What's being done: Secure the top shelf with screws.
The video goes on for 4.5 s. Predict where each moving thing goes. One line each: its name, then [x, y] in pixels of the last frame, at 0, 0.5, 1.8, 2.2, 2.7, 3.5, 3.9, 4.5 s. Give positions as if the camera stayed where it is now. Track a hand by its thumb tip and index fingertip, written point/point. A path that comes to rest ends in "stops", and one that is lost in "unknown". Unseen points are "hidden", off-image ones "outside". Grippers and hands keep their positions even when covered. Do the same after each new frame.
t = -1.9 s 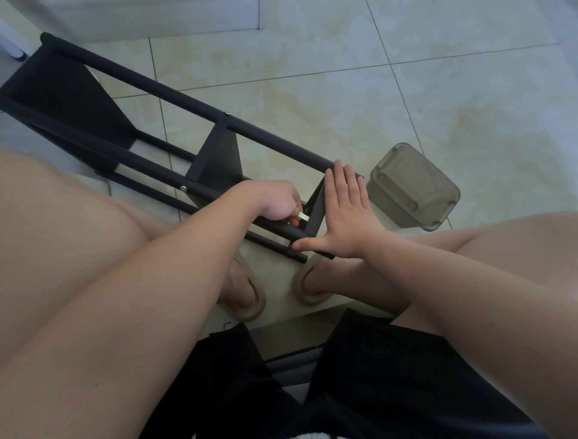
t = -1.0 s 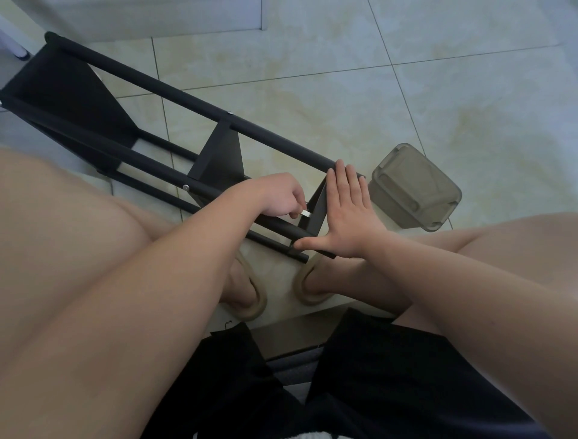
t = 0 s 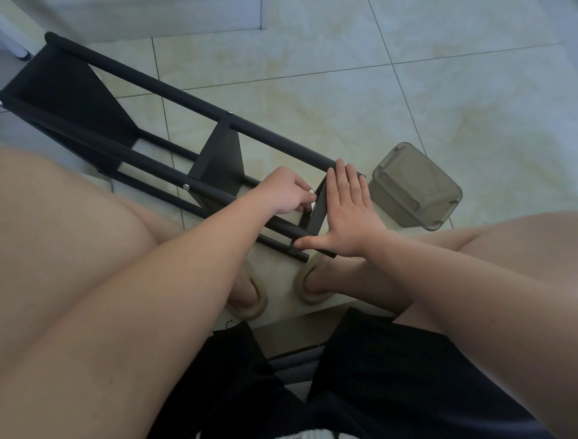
small silver wrench: [312, 196] [313, 199] [309, 208] [308, 210] [304, 216] [303, 219] [303, 210] [310, 198]
left hand: [314, 197]/[314, 199] [312, 199]/[313, 205] [306, 200]/[311, 211] [303, 204]/[308, 218] [296, 214]/[295, 225] [294, 216]/[297, 221] [301, 208]/[308, 211] [310, 198]/[313, 200]

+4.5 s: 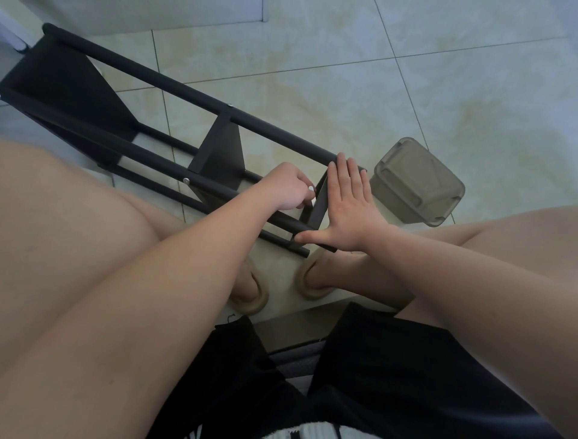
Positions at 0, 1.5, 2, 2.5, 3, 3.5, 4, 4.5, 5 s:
black three-tier shelf rack: [206, 151] [205, 151] [204, 151] [205, 151] [205, 151] [205, 151] [206, 152] [205, 146] [210, 124]
small silver wrench: [312, 193] [313, 195] [310, 203] [307, 206] [305, 209] [303, 213] [297, 195] [308, 118] [298, 93]
left hand: [311, 193]/[315, 195] [312, 191]/[313, 198] [307, 196]/[308, 209] [300, 196]/[305, 207] [297, 203]/[297, 214] [293, 207]/[291, 217] [278, 194]/[278, 199] [289, 116]/[289, 114] [284, 91]/[283, 93]
right hand: [293, 234]/[334, 162] [292, 234]/[333, 162] [292, 235]/[333, 162] [292, 234]/[332, 162] [292, 234]/[332, 162] [293, 234]/[332, 162] [300, 232]/[331, 157] [324, 185]/[331, 160] [327, 144]/[334, 127]

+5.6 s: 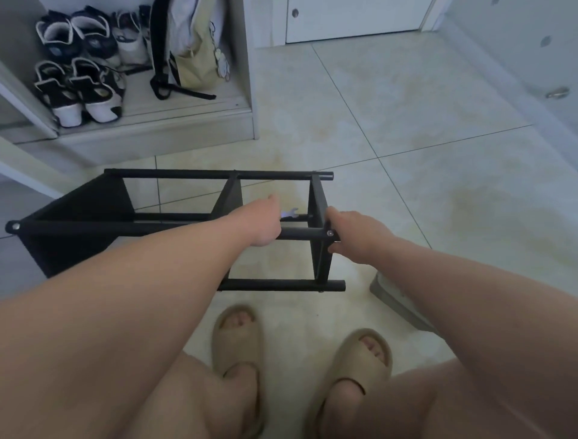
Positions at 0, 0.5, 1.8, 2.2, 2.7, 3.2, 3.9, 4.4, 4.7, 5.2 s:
black three-tier shelf rack: [212, 226] [211, 215] [224, 217] stops
small silver wrench: [288, 215] [283, 233] [290, 244] [294, 252] [299, 263] [304, 248] [304, 242] [304, 244] stops
left hand: [267, 220]/[269, 216] [271, 237]/[271, 234] [285, 240]/[287, 241] [280, 252]/[282, 259] [298, 259]/[296, 262] [303, 243]/[303, 247] [304, 241]/[304, 242] [304, 241]/[303, 243] stops
right hand: [332, 245]/[332, 226] [324, 242]/[318, 228] [312, 258]/[305, 203] [309, 260]/[303, 206] [303, 273]/[303, 219] stops

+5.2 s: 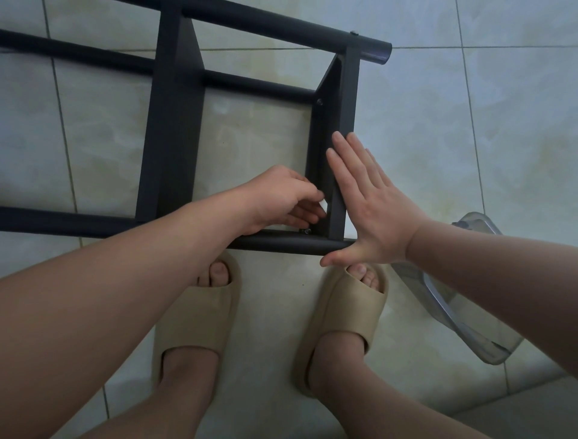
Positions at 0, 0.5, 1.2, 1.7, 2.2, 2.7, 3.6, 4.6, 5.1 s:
small silver wrench: [322, 203] [318, 211] [314, 219] [315, 221] [316, 211] [323, 196] [321, 198] [318, 209] [316, 215]
left hand: [321, 195]/[321, 203] [306, 204]/[311, 213] [304, 220]/[307, 227] [307, 223]/[309, 229] [313, 198]/[315, 200] [326, 194]/[327, 198] [324, 196]/[323, 199] [313, 200]/[315, 210] [305, 210]/[311, 218]

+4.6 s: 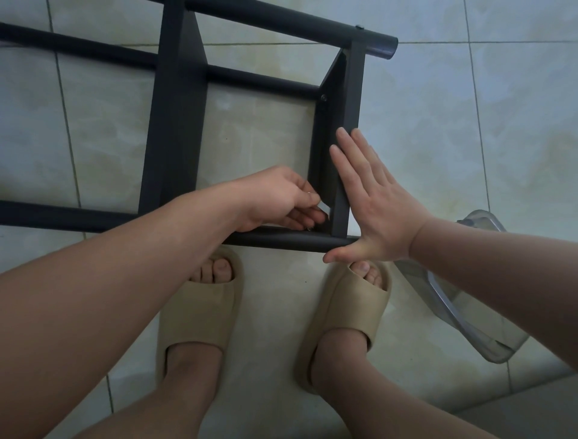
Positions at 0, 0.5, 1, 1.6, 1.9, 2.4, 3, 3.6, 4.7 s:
small silver wrench: [322, 206] [320, 212] [319, 219] [319, 209] [323, 200] [326, 191] [324, 194] [322, 198] [321, 218]
left hand: [318, 197]/[319, 206] [309, 206]/[315, 215] [310, 223]/[312, 229] [315, 204]/[321, 204] [326, 193]/[323, 198] [331, 188]/[329, 193] [328, 190]/[326, 197] [322, 195]/[322, 202] [317, 221]/[318, 228]

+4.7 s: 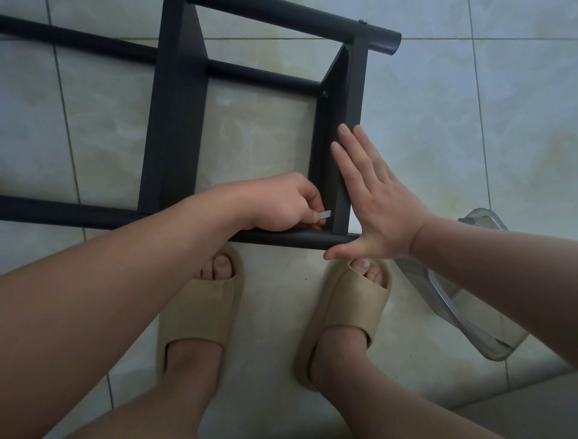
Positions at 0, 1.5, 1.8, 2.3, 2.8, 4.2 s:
small silver wrench: [322, 215] [326, 186] [325, 190] [326, 194] [323, 199] [319, 218]
left hand: [318, 218]/[320, 225] [328, 181]/[329, 188] [325, 188]/[327, 190] [327, 187]/[325, 192] [320, 190]/[322, 197] [310, 222]/[311, 229]

